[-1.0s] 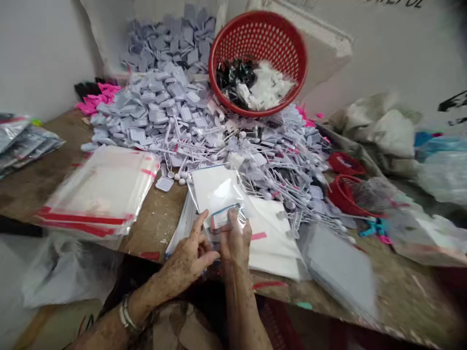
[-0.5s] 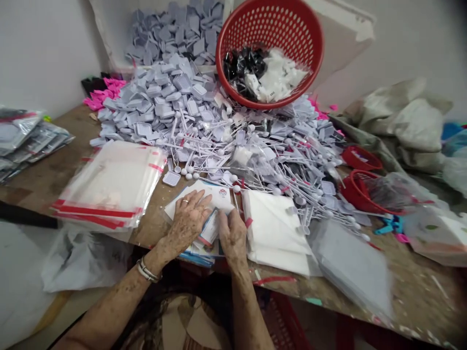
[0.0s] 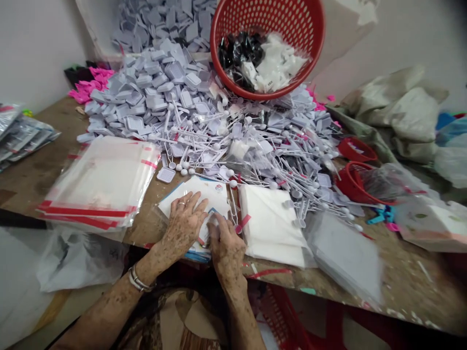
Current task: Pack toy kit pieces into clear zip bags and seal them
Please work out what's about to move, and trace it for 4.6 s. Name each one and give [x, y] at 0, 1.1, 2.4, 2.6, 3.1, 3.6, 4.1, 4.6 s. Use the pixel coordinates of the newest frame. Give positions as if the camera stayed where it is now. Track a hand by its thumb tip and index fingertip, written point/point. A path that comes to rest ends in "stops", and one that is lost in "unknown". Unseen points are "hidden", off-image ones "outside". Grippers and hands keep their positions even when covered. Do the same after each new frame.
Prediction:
clear zip bag with printed card and red strip: [194, 206] [197, 206] [201, 204] [202, 201] [204, 209] [203, 208] [204, 210] [207, 213]
translucent mesh sheet: [346, 257] [346, 257] [371, 266] [375, 268] [252, 343] [232, 280] [224, 316] [228, 275]
left hand: [204, 213]/[207, 201] [211, 225]/[207, 219] [205, 223]/[212, 215] [205, 223]/[212, 215] [201, 231]/[211, 219] [194, 235]/[207, 223] [199, 231]/[203, 226] [193, 236]/[205, 233]
right hand: [217, 223]/[217, 213] [307, 251]/[300, 238] unknown

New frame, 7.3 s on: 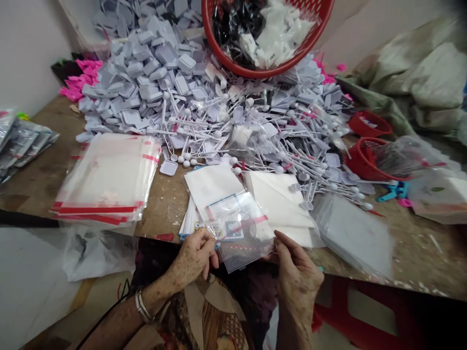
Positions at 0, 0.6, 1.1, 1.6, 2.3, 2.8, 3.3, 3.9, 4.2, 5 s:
clear zip bag with printed card and red strip: [223, 201] [220, 202] [220, 203] [213, 195] [212, 196] [212, 194] [210, 194] [210, 198] [209, 201] [212, 202]
translucent mesh sheet: [241, 233] [240, 236] [229, 216] [226, 208] hidden hidden hidden hidden hidden hidden
left hand: [217, 239]/[213, 248] [200, 193]/[200, 179] [203, 199]/[203, 184] [225, 238]/[224, 218] [221, 226]/[223, 215] [216, 228]/[222, 214] [210, 225]/[214, 212] [210, 218]/[213, 209] [215, 216]/[219, 206] [193, 189]/[192, 174]
right hand: [277, 239]/[276, 233] [272, 236]/[269, 229] [258, 222]/[258, 218] [251, 220]/[257, 214] [229, 236]/[227, 227] [230, 230]/[223, 228] [221, 226]/[217, 224] [220, 242]/[210, 242] [226, 252]/[213, 247] [229, 220]/[219, 219]

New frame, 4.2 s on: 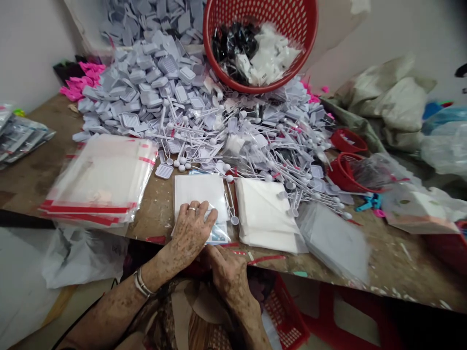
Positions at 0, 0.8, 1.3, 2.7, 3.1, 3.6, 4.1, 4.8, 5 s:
small lavender plastic tray: hidden hidden hidden [272, 207] [243, 226] [223, 208] [219, 194] [211, 188] [211, 188]
left hand: [206, 220]/[211, 210] [186, 192]/[186, 177] [184, 194]/[184, 181] [215, 221]/[222, 216] [226, 221]/[234, 216] [201, 191]/[197, 176] [205, 194]/[200, 180] [196, 195]/[206, 183] [194, 197]/[205, 185]
right hand: [216, 254]/[204, 250] [220, 223]/[211, 223] [239, 180]/[230, 180] [274, 213]/[271, 202] [251, 236]/[245, 221] [226, 220]/[229, 211] [220, 203]/[218, 207] [236, 220]/[226, 204] [274, 157]/[262, 155]

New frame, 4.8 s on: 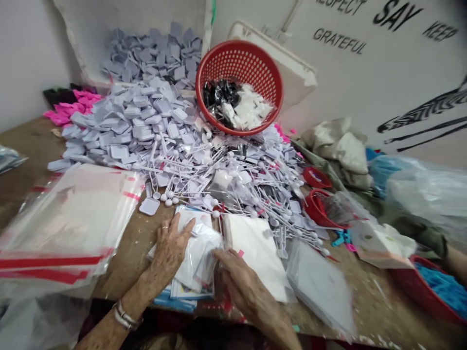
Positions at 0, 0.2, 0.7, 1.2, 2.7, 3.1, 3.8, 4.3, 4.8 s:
small lavender plastic tray: hidden hidden [252, 151] hidden [214, 298] [221, 302] [213, 295] [219, 306] [223, 326]
thin lavender toy utensil: hidden hidden hidden hidden [161, 184] [180, 207] [201, 266] [208, 287] [208, 307]
left hand: [183, 234]/[194, 220] [181, 235]/[193, 221] [180, 237]/[193, 222] [182, 233]/[193, 221] [167, 190]/[161, 185] [174, 215]/[177, 215] [205, 269]/[203, 262] [208, 303]/[202, 286] outside/[219, 295]
right hand: [224, 269]/[215, 250] [259, 199]/[248, 194] [254, 155]/[250, 145] unknown

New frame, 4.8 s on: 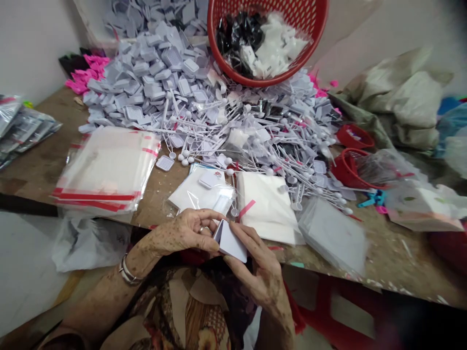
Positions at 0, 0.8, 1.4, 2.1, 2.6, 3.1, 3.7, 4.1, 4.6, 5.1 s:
small lavender plastic tray: [231, 241] [257, 249] [270, 237] [260, 245] [224, 215] [214, 203] [213, 196] [213, 196] [213, 193] [211, 187]
left hand: [220, 251]/[229, 224] [232, 221]/[223, 196] [235, 216]/[228, 200] [227, 210]/[226, 209] [222, 205]/[222, 200] [205, 184]/[212, 180] [205, 185]/[211, 179] [204, 184]/[211, 180] [204, 184]/[212, 176] [203, 183]/[211, 175]
right hand: [231, 252]/[229, 224] [246, 251]/[254, 230] [256, 235]/[266, 217] [247, 244]/[253, 225] [218, 212]/[223, 199] [207, 202]/[214, 190] [209, 199]/[217, 186] [209, 203]/[213, 189] [211, 203]/[214, 191] [213, 199]/[214, 192]

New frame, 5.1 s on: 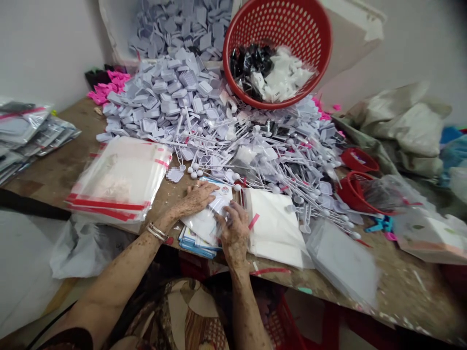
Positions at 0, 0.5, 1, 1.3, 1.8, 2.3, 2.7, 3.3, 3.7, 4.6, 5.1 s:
bunch of thin lavender toy spoons: hidden hidden [239, 184] [239, 184] [263, 181] [259, 241] [274, 255] [235, 222] [216, 214] stops
left hand: [212, 197]/[219, 189] [216, 206]/[227, 194] [220, 210]/[226, 192] [220, 210]/[226, 192] [230, 202]/[229, 180] [241, 233]/[244, 221] [233, 247]/[237, 241] [230, 243]/[241, 240] [207, 212]/[206, 195] [204, 210]/[207, 199] [205, 210]/[207, 199]
right hand: [221, 214]/[223, 207] [226, 216]/[224, 205] [248, 182]/[244, 186] [242, 178]/[238, 178] [258, 180]/[253, 176] [289, 260]/[280, 257] [305, 276]/[294, 268] [241, 231]/[233, 230] [232, 219]/[225, 222] [253, 147]/[253, 147] [243, 166]/[247, 163]

